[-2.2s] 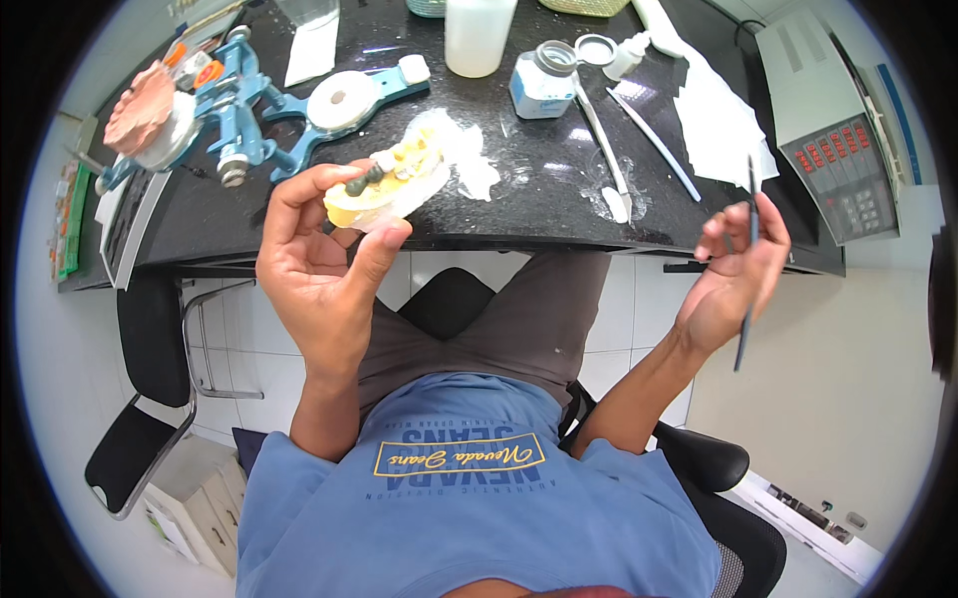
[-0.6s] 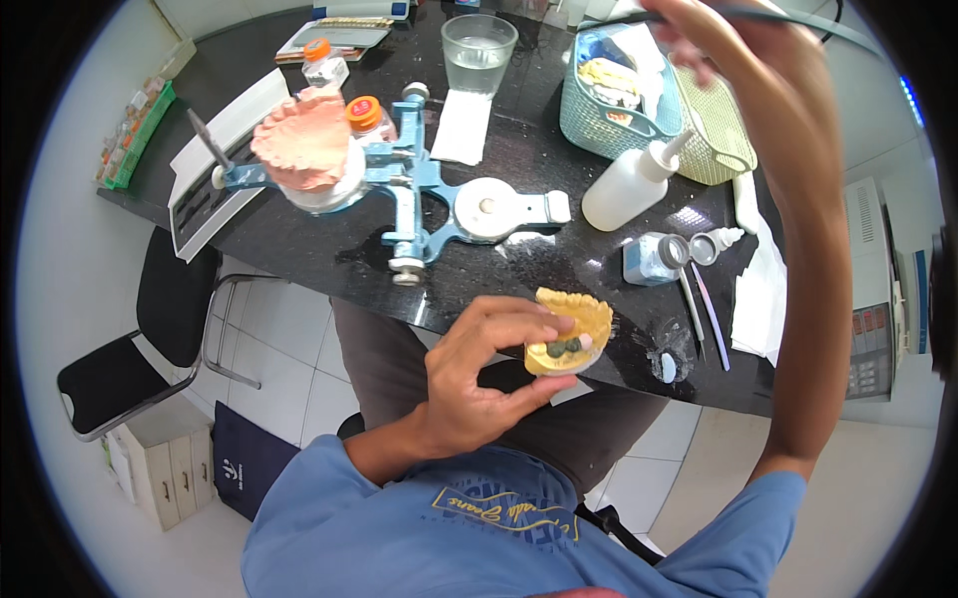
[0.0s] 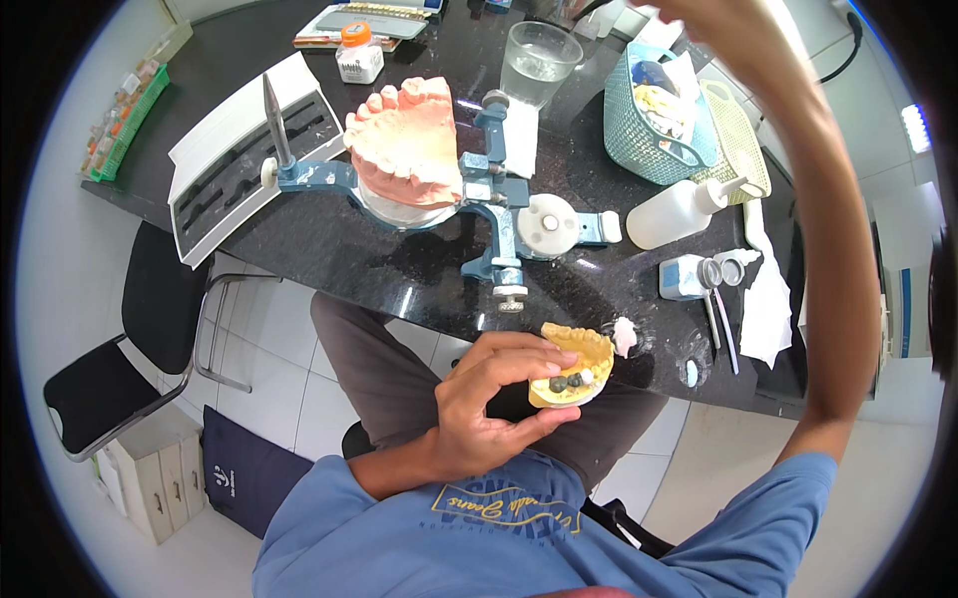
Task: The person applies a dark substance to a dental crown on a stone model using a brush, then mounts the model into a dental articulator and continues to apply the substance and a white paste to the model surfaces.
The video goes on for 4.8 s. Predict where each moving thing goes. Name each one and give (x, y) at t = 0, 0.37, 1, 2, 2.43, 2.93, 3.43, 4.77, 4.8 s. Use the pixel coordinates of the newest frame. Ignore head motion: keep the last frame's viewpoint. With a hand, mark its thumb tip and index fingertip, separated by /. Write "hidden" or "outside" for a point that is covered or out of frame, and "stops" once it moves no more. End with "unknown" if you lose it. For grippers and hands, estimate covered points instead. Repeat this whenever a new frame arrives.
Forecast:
yellow dental stone model with dark crowns: (572, 366) (543, 353) (545, 347) (604, 349) (593, 332) (590, 328) (592, 262) (544, 212) (544, 212)
dark blue fine brush: (591, 7) (630, 190) (585, 186) (756, 407) (747, 411) (670, 353) (639, 303) (601, 244) (598, 243)
left hand: (572, 412)/(556, 367) (551, 397)/(519, 345) (564, 399)/(518, 331) (607, 388)/(591, 344) (598, 367)/(589, 333) (586, 366)/(579, 344) (554, 351)/(521, 307) (351, 253)/(306, 183) (350, 245)/(307, 176)
right hand: outside (584, 168)/(593, 163) (562, 184)/(563, 177) (756, 384)/(756, 361) (764, 407)/(732, 358) (608, 380)/(649, 268) (573, 314)/(603, 204) (560, 262)/(588, 162) (560, 261)/(586, 163)

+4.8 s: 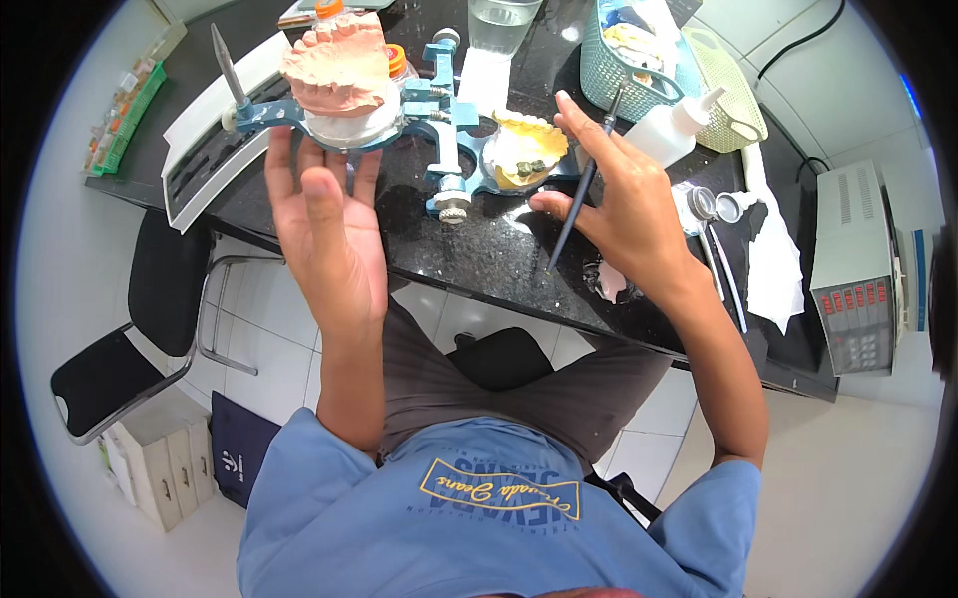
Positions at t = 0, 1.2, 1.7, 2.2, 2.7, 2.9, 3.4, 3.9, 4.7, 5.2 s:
yellow dental stone model with dark crowns: (525, 151) (584, 225) (606, 260) (612, 264) (632, 317) (632, 329) (627, 311) (623, 313) (567, 354) (503, 388)
blue dental articulator with pink upper cast: (437, 123) (491, 221) (541, 250) (546, 257) (581, 288) (599, 309) (597, 282) (609, 284) (528, 351) (444, 391)
dark blue fine brush: (585, 182) (724, 272) (749, 307) (747, 306) (738, 372) (725, 383) (730, 406) (721, 411) (684, 427) (653, 459)
left hand: (310, 169)/(284, 122) (497, 145)/(471, 29) (568, 234)/(534, 90) (588, 252)/(551, 105) (288, 221)/(589, 189) outside/(595, 203) unknown
right hand: (547, 204)/(566, 100) (686, 206)/(712, 132) (739, 249)/(742, 158) (724, 241)/(738, 166) (738, 303)/(736, 258) (727, 320)/(727, 279) (745, 353)/(743, 311) (734, 358)/(741, 317) (694, 381)/(684, 321) (629, 427)/(647, 355)

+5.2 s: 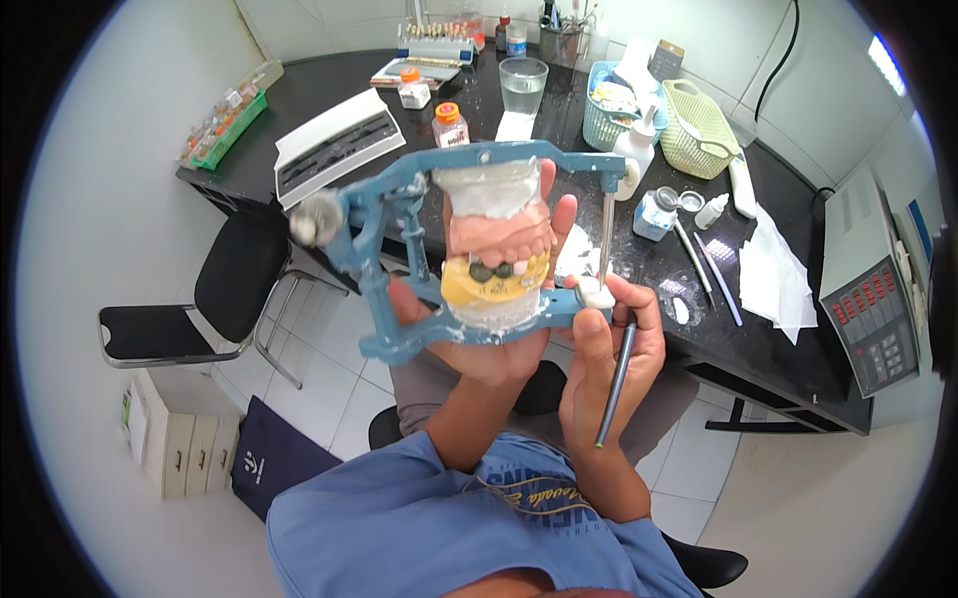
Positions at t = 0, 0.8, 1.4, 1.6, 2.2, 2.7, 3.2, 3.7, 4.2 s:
yellow dental stone model with dark crowns: (494, 284) (525, 246) (530, 237) (533, 237) (531, 240) (536, 243) (564, 258) (561, 261) (556, 293)
blue dental articulator with pink upper cast: (449, 239) (512, 204) (529, 210) (532, 211) (529, 213) (534, 216) (532, 230) (522, 237) (512, 259)
dark blue fine brush: (620, 366) (752, 344) (747, 348) (747, 349) (744, 349) (744, 349) (715, 314) (658, 313) (649, 346)
left hand: (363, 293)/(454, 169) (491, 221)/(526, 175) (507, 232)/(539, 170) (514, 236)/(541, 170) (507, 241)/(533, 171) (512, 237)/(540, 171) (520, 245)/(535, 204) (517, 254)/(540, 211) (489, 271)/(525, 205)
right hand: (583, 312)/(603, 275) (732, 326)/(733, 316) (720, 342)/(725, 334) (719, 343)/(724, 336) (717, 344)/(722, 335) (721, 344)/(726, 337) (722, 334)/(718, 311) (648, 323)/(659, 296) (616, 350)/(652, 324)

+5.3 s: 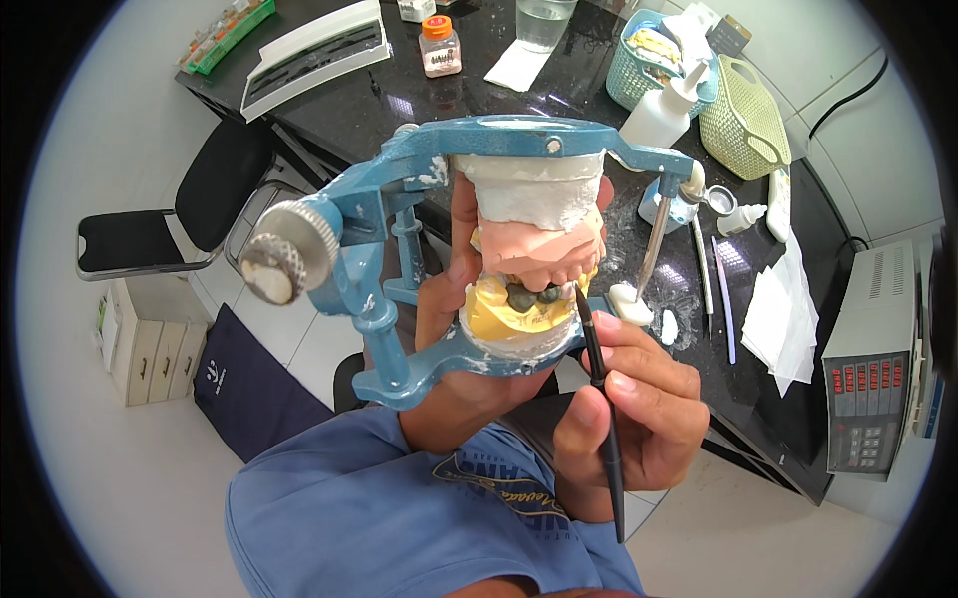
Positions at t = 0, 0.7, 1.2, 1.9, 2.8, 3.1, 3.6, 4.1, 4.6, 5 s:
left hand: (429, 269)/(469, 143) (457, 268)/(478, 146) (445, 252)/(479, 155) (450, 248)/(479, 149) (443, 261)/(487, 156) (439, 254)/(486, 155) (445, 257)/(486, 152) (456, 257)/(486, 150) (438, 268)/(480, 142) (427, 248)/(492, 150)

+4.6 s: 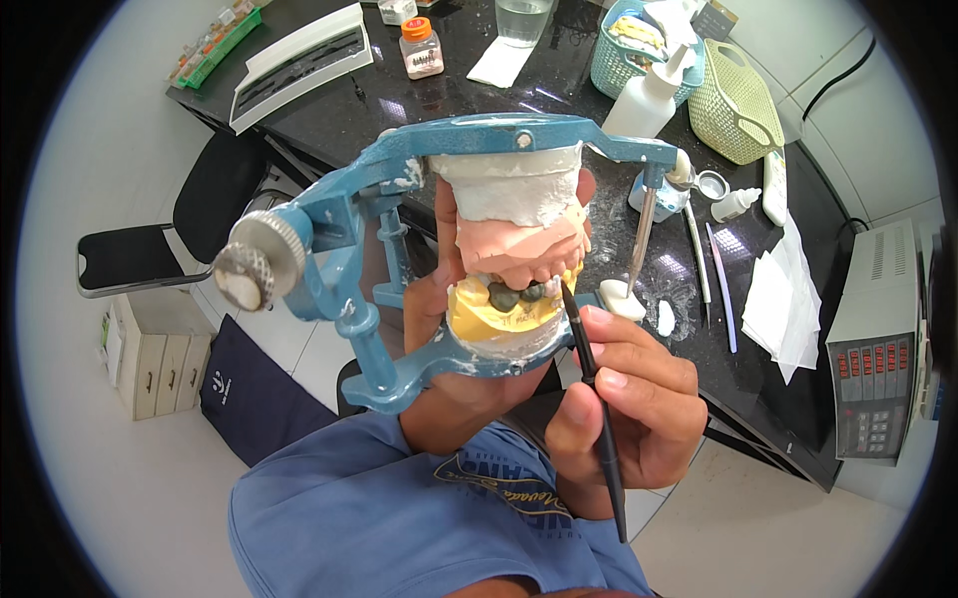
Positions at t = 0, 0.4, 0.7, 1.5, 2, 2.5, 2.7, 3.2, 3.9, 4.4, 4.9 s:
yellow dental stone model with dark crowns: (506, 311) (509, 311) (511, 284) (528, 314) (547, 307) (496, 284) (495, 281) (493, 284) (489, 222) (536, 276) (490, 314)
blue dental articulator with pink upper cast: (439, 244) (442, 243) (453, 226) (473, 244) (495, 235) (440, 219) (432, 224) (441, 220) (432, 174) (486, 206) (448, 258)
dark blue fine brush: (599, 407) (598, 404) (711, 454) (748, 380) (772, 354) (768, 337) (757, 362) (729, 406) (647, 379) (684, 412) (653, 405)
left hand: (417, 269)/(458, 141) (408, 250)/(471, 148) (415, 230)/(500, 162) (426, 223)/(555, 156) (450, 262)/(556, 223) (424, 225)/(532, 171) (411, 211)/(500, 178) (399, 222)/(478, 180) (325, 194)/(456, 109) (103, 101)/outside (436, 284)/(477, 115)
right hand: (551, 398)/(611, 374) (553, 393)/(613, 369) (708, 514)/(749, 407) (696, 263)/(737, 309) (725, 230)/(760, 283) (679, 235)/(750, 283) (664, 255)/(734, 307) (634, 326)/(698, 303) (596, 270)/(609, 217) (636, 321)/(671, 259) (577, 334)/(621, 276)

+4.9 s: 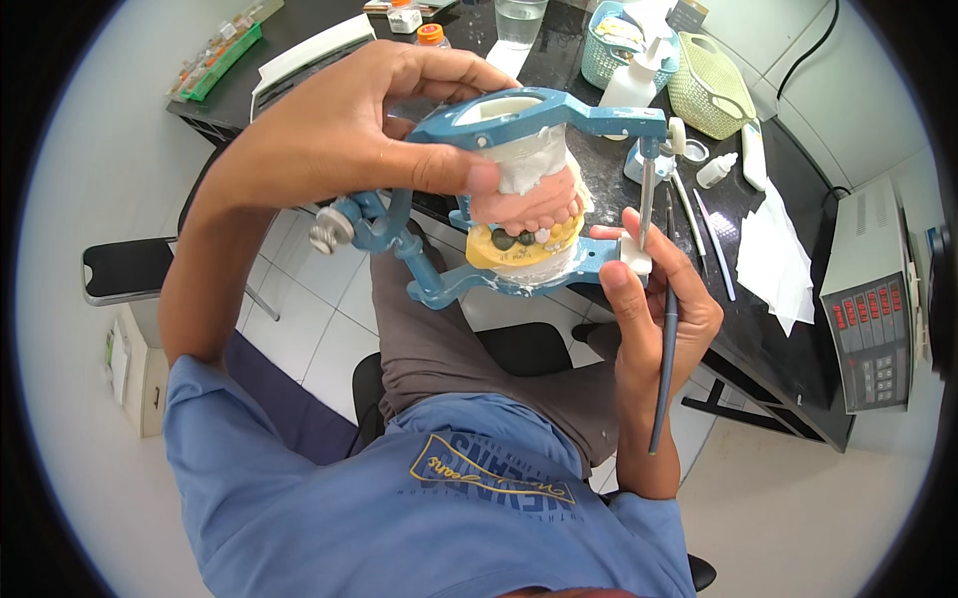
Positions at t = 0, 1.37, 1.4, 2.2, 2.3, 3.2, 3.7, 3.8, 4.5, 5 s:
yellow dental stone model with dark crowns: (524, 247) (561, 227) (555, 228) (615, 199) (617, 200) (637, 207) (633, 207) (629, 210) hidden hidden
blue dental articulator with pink upper cast: (486, 202) (438, 179) (429, 176) (536, 183) (542, 181) (580, 196) (563, 199) (550, 204) hidden hidden
dark blue fine brush: (669, 321) (669, 335) (666, 338) (755, 320) (749, 318) (737, 321) (735, 319) (734, 315) (716, 300) (710, 293)
left hand: (492, 199)/(501, 94) (317, 172)/(411, 86) (324, 174)/(414, 86) (431, 172)/(591, 170) (442, 175)/(596, 162) (588, 256)/(598, 188) (509, 224)/(588, 148) (519, 210)/(544, 114) unknown
right hand: (596, 264)/(625, 216) (623, 265)/(666, 216) (620, 265)/(663, 215) (732, 308)/(734, 303) (724, 305)/(728, 301) (709, 315)/(719, 303) (709, 312)/(719, 301) (714, 309)/(724, 301) (696, 303)/(725, 288) (694, 294)/(718, 282)

